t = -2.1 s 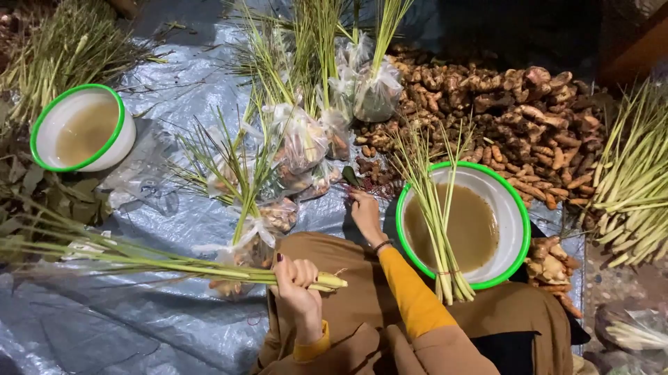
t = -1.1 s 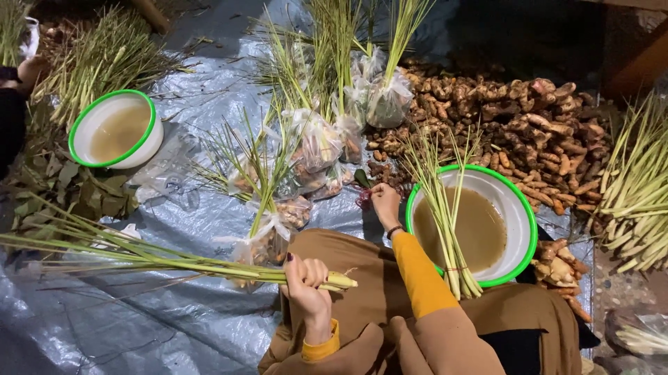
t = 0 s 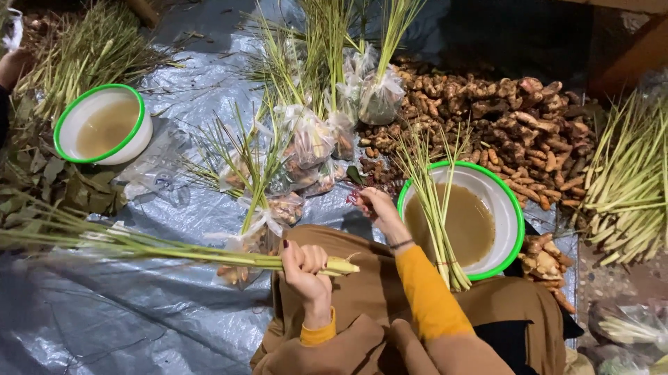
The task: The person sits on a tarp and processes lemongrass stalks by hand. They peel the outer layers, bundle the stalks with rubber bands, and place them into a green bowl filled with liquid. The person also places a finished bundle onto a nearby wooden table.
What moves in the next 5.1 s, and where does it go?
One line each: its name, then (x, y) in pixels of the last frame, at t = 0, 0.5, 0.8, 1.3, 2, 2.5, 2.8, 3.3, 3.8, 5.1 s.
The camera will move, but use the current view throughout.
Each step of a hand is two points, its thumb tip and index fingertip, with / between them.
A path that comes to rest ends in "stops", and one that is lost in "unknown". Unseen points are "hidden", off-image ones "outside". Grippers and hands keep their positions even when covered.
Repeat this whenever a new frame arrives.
lemongrass bundle: (214, 255) (285, 246) (298, 252) (298, 262) (288, 264) (294, 266) (293, 265) (297, 267) (301, 262) (308, 265)
red rubber band: (356, 197) (428, 214) (450, 248) (467, 275) (432, 286) (422, 294) (416, 294) (413, 306) (408, 309) (406, 312)
left hand: (284, 241)/(295, 269) (316, 241)/(320, 268) (342, 255)/(345, 283) (344, 263)/(346, 291) (312, 254)/(323, 284) (320, 260)/(331, 290) (316, 258)/(326, 289) (326, 259)/(337, 291) (330, 260)/(337, 291) (340, 263)/(343, 295)
right hand: (362, 190)/(360, 193) (437, 239)/(438, 206) (464, 265)/(471, 223) (465, 276)/(502, 240) (403, 338)/(426, 272) (399, 328)/(410, 283) (391, 325)/(399, 274) (393, 323)/(401, 282) (409, 338)/(402, 288) (436, 347)/(405, 297)

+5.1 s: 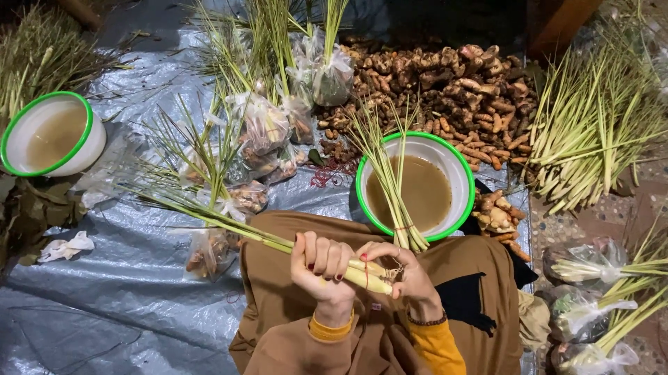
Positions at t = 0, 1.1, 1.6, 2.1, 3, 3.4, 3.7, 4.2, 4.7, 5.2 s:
lemongrass bundle: (269, 240) (275, 215) (312, 188) (304, 189) (230, 271) (241, 260) (232, 266) (235, 264) stops
red rubber band: (366, 273) (374, 277) (373, 275) (376, 274) (350, 255) (352, 262) (345, 261) (344, 259) (343, 250) (346, 239)
left hand: (301, 235)/(306, 264) (324, 227)/(324, 255) (357, 221)/(346, 250) (351, 218)/(343, 244) (264, 251)/(289, 274) (261, 249)/(286, 272) (252, 253)/(279, 274) (251, 254)/(283, 274) (264, 250)/(294, 262) (270, 244)/(300, 250)
right hand: (393, 298)/(367, 261) (381, 275)/(371, 268) (401, 248)/(397, 250) (403, 266)/(433, 199) (357, 285)/(408, 209) (394, 298)/(400, 213) (372, 297)/(372, 218) (375, 278)/(344, 235) (363, 259)/(346, 243) (352, 264)/(352, 251)

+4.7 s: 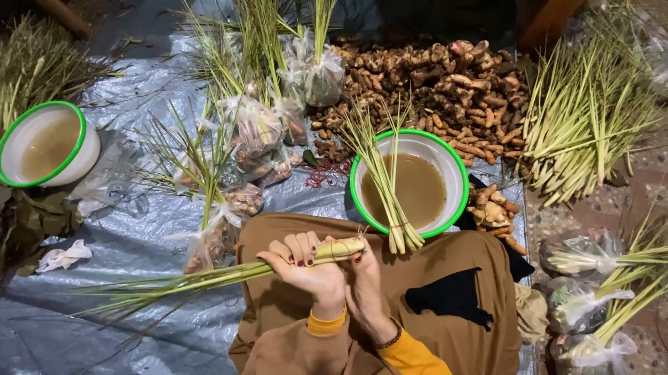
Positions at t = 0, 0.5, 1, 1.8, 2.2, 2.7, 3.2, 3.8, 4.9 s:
lemongrass bundle: (235, 274) (235, 270) (224, 275) (359, 161) (421, 165) (410, 171) (408, 168) (434, 173) (461, 176)
lemongrass bundle: (389, 183) (389, 183) (389, 183) (389, 183) (389, 183) (389, 183) (387, 176) (401, 172) (431, 172)
red rubber band: (338, 249) (341, 238) (333, 233) hidden hidden hidden hidden hidden hidden
left hand: (259, 252)/(290, 263) (265, 246)/(295, 251) (269, 238)/(293, 245) (397, 219)/(395, 222) (380, 223)/(379, 219) (394, 231)/(387, 219) (393, 228)/(384, 217) (394, 225)/(385, 215) (375, 212)/(373, 204)
right hand: (357, 257)/(341, 242) (349, 263)/(347, 250) (343, 280)/(341, 246) (385, 246)/(393, 215) (408, 218)/(419, 215) (400, 223)/(407, 218) (399, 222)/(407, 219) (404, 218)/(412, 217) (423, 216)/(429, 216)

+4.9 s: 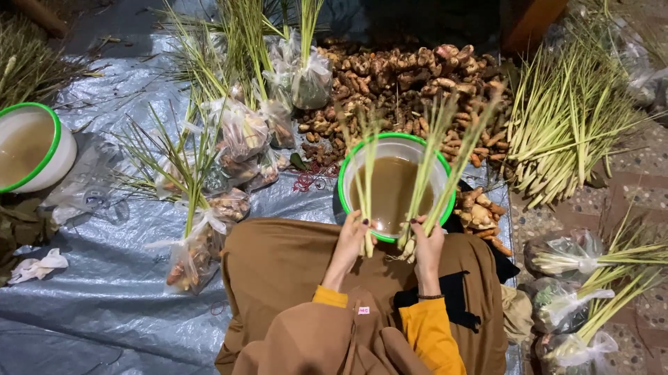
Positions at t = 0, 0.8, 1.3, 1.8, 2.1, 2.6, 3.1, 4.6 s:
lemongrass bundle: (451, 182) (433, 181) (436, 184) (442, 187) (441, 188) (442, 189) (445, 187) (421, 179)
lemongrass bundle: (422, 180) (413, 182) (424, 184) (429, 187) (430, 188) (430, 188) (430, 186) (400, 179)
lemongrass bundle: (366, 185) (389, 187) (414, 188) (418, 191) (419, 191) (420, 190) (415, 187) (321, 169)
left hand: (365, 218)/(363, 209) (382, 228)/(378, 219) (395, 241)/(390, 224) (390, 236)/(389, 223) (390, 239)/(389, 224) (390, 241)/(392, 245) (383, 240)/(386, 244) (363, 213)/(362, 202)
right hand: (413, 222)/(419, 222) (401, 226)/(410, 221) (397, 227)/(412, 224) (398, 224)/(414, 223) (400, 224)/(415, 223) (402, 225)/(417, 225) (410, 219)/(420, 220) (378, 233)/(382, 222)

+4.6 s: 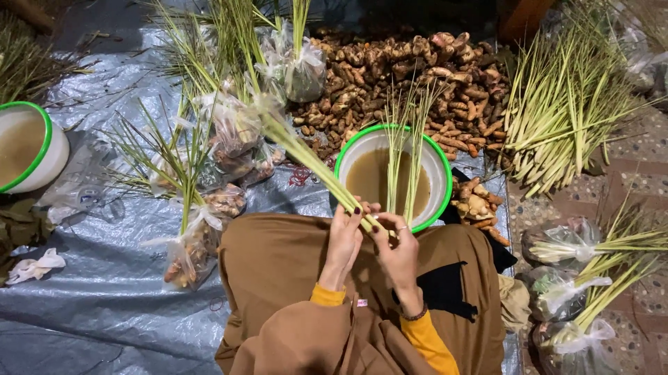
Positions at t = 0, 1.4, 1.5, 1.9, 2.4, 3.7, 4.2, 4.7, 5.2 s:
lemongrass bundle: (313, 165) (321, 167) (322, 167) (331, 172) (326, 172) (300, 168) (303, 190) (268, 220) (289, 199)
left hand: (358, 208)/(358, 197) (338, 209)/(345, 213) (338, 209)/(345, 216) (340, 209)/(347, 213) (328, 206)/(336, 215) (337, 211)/(339, 203) (314, 207)/(328, 195) (258, 224)/(280, 218) (296, 207)/(303, 190)
right hand: (374, 227)/(378, 216) (368, 260)/(364, 258) (367, 265)/(367, 262) (368, 270)/(371, 268) (361, 268)/(364, 270) (364, 262)/(367, 256) (371, 254)/(365, 268) (352, 273)/(350, 282) (349, 266)/(346, 265)

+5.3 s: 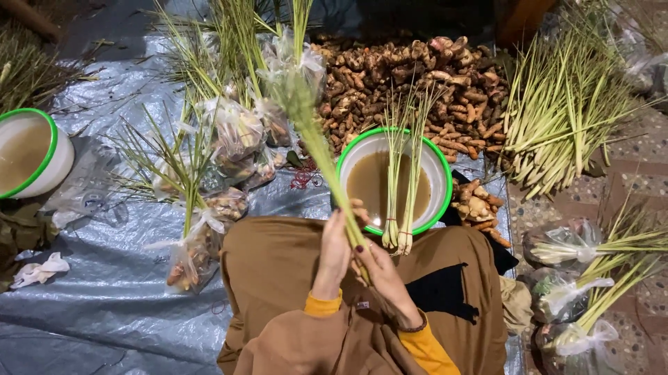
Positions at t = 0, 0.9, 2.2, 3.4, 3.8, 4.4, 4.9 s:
lemongrass bundle: (414, 175) (414, 175) (414, 175) (403, 173) (399, 174) (389, 175) (384, 161)
lemongrass bundle: (394, 175) (394, 175) (394, 175) (393, 174) (389, 175) (384, 175) (379, 161)
lemongrass bundle: (326, 167) (354, 167) (358, 167) (379, 176) (378, 177) (378, 177) (375, 162)
left hand: (339, 206)/(355, 199) (363, 210)/(375, 204) (361, 206)/(369, 201) (378, 201)/(382, 199) (382, 203)/(383, 201) (389, 206)/(386, 200) (394, 200)/(389, 191)
right hand: (358, 249)/(350, 255) (379, 238)/(368, 232) (377, 238)/(375, 237) (399, 206)/(405, 188) (398, 212)/(403, 188) (391, 214)/(397, 188) (390, 220)/(394, 206)

